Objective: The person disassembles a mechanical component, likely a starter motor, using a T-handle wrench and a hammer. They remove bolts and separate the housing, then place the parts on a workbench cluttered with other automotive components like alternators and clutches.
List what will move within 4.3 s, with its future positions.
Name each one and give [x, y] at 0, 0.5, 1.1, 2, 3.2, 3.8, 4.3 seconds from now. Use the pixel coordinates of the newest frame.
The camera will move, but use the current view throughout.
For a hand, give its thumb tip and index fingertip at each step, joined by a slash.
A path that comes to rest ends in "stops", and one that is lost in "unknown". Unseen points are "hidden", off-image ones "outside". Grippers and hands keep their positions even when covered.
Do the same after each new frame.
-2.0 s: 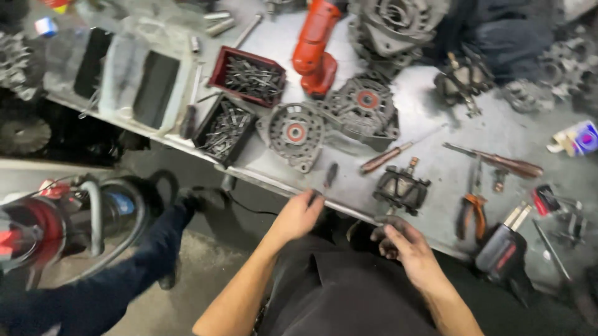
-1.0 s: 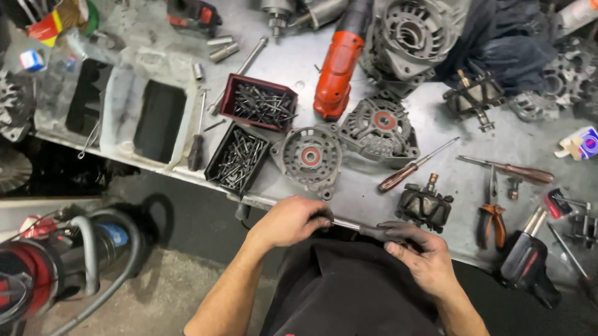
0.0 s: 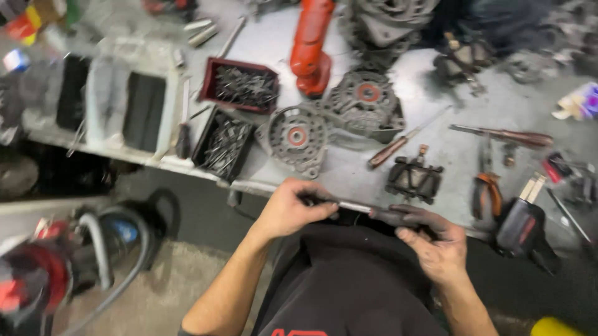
small black-handled screwdriver: [376, 213] [385, 195] [489, 108] stops
steel vise crank handle: hidden hidden outside outside outside [554, 249] [527, 253]
left hand: [333, 210]/[332, 206] [359, 174]/[354, 174] [403, 84]/[387, 76] outside outside outside outside
right hand: [401, 231]/[406, 217] [452, 248]/[453, 219] outside outside outside [503, 259]/[495, 253] outside

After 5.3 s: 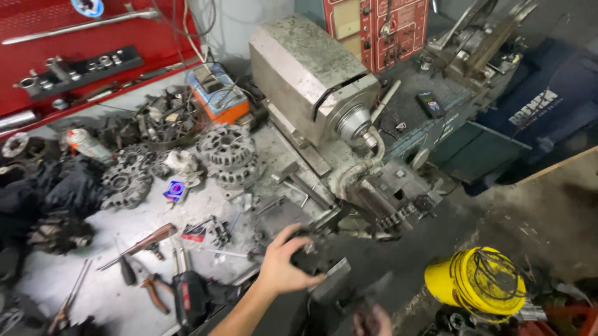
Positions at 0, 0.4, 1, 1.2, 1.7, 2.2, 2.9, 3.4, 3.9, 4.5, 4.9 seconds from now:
large alternator rotor with copper slip rings: [308, 253] [274, 253] outside outside outside outside outside outside outside outside outside
steel vise crank handle: [366, 293] [309, 317] [323, 293] stops
left hand: [321, 276]/[310, 242] [288, 278]/[274, 240] outside/[225, 333] outside outside outside outside outside outside outside outside
right hand: [376, 297]/[363, 294] outside outside outside outside outside outside outside outside outside outside

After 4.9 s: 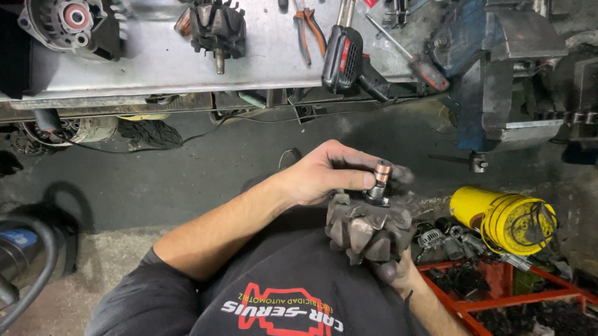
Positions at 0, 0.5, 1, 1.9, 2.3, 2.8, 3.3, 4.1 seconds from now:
large alternator rotor with copper slip rings: [370, 226] [362, 221] [357, 223] [423, 183] [551, 125] [536, 135] [534, 122] [527, 130]
steel vise crank handle: [460, 161] [460, 161] [460, 161] [460, 161] [429, 182] [403, 201] [384, 190] [430, 185]
left hand: [371, 182]/[395, 171] [357, 169]/[389, 175] [354, 180]/[376, 193] [414, 184]/[424, 149] [528, 162]/[568, 94] [490, 158]/[533, 118] [484, 147]/[539, 110] [474, 145]/[537, 120]
right hand: [377, 248]/[357, 215] [363, 268]/[378, 203] [342, 268]/[380, 195] [377, 217]/[439, 183] [487, 159]/[561, 118] [417, 189]/[420, 182] [398, 177]/[392, 174] [425, 184]/[452, 179]

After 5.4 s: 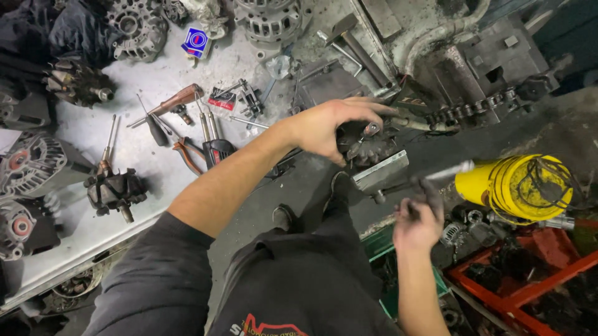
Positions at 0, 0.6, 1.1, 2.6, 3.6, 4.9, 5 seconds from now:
large alternator rotor with copper slip rings: [367, 143] [365, 138] [252, 132] stops
steel vise crank handle: [422, 181] [392, 196] [365, 207] [320, 178] stops
small metal bearing puller with T-handle: [250, 99] [250, 99] [250, 99] [244, 199] [232, 226] [239, 225] [238, 227]
left hand: [344, 165]/[380, 128] [345, 164]/[384, 125] [338, 142]/[357, 77] [244, 212]/[227, 194] [222, 251]/[221, 216] [223, 242]/[230, 215] [225, 240]/[231, 217]
right hand: [404, 206]/[411, 193] [385, 202]/[388, 193] [365, 224]/[362, 213] [247, 212]/[262, 211] [232, 244]/[241, 239] [238, 239]/[245, 233] [236, 241]/[243, 235]

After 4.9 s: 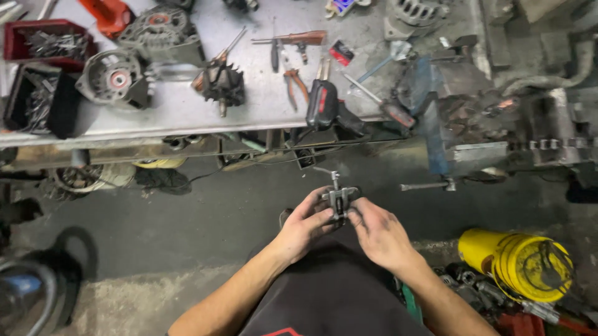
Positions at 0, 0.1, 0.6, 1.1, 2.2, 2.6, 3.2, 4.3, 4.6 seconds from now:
small metal bearing puller with T-handle: [339, 202] [337, 203] [334, 205] [331, 205] [336, 211] [331, 211] [331, 206] [335, 125] [316, 109]
left hand: [328, 212]/[334, 189] [327, 211]/[331, 192] [327, 213]/[329, 196] [324, 209]/[325, 196] [331, 219]/[333, 203] [327, 214]/[329, 202] [334, 217]/[332, 197] [338, 137]/[333, 126] [322, 121]/[317, 109]
right hand: [352, 213]/[355, 210] [351, 214]/[354, 211] [345, 214]/[348, 218] [343, 226]/[342, 215] [344, 227]/[348, 230] [342, 227]/[347, 225] [344, 221]/[345, 217] [350, 146]/[349, 140] [335, 129]/[336, 125]

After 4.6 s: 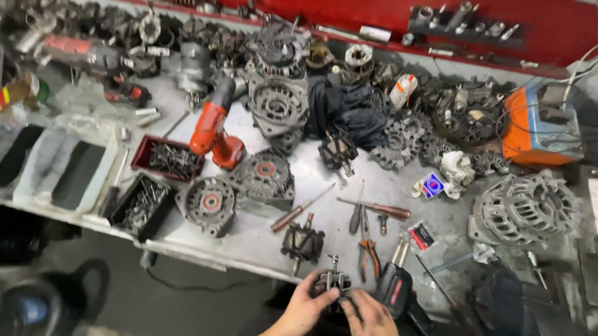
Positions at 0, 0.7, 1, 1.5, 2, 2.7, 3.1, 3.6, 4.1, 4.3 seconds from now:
small metal bearing puller with T-handle: [333, 281] [322, 243] [325, 237] [330, 227] [332, 220] [317, 221] [298, 227] [294, 245] [285, 247] [290, 250]
left hand: [334, 293]/[333, 275] [320, 249]/[321, 234] [320, 242]/[320, 225] [326, 232]/[324, 220] [329, 220]/[326, 208] [311, 219]/[311, 213] [291, 225]/[293, 215] [286, 242]/[288, 234] [288, 254]/[288, 243] [290, 268]/[291, 242]
right hand: [345, 303]/[347, 296] [334, 259]/[340, 251] [337, 245]/[340, 241] [339, 237]/[339, 232] [343, 238]/[342, 234] [334, 231]/[331, 227] [321, 247]/[321, 230] [310, 262]/[313, 246] [300, 264]/[308, 260] [302, 261]/[309, 268]

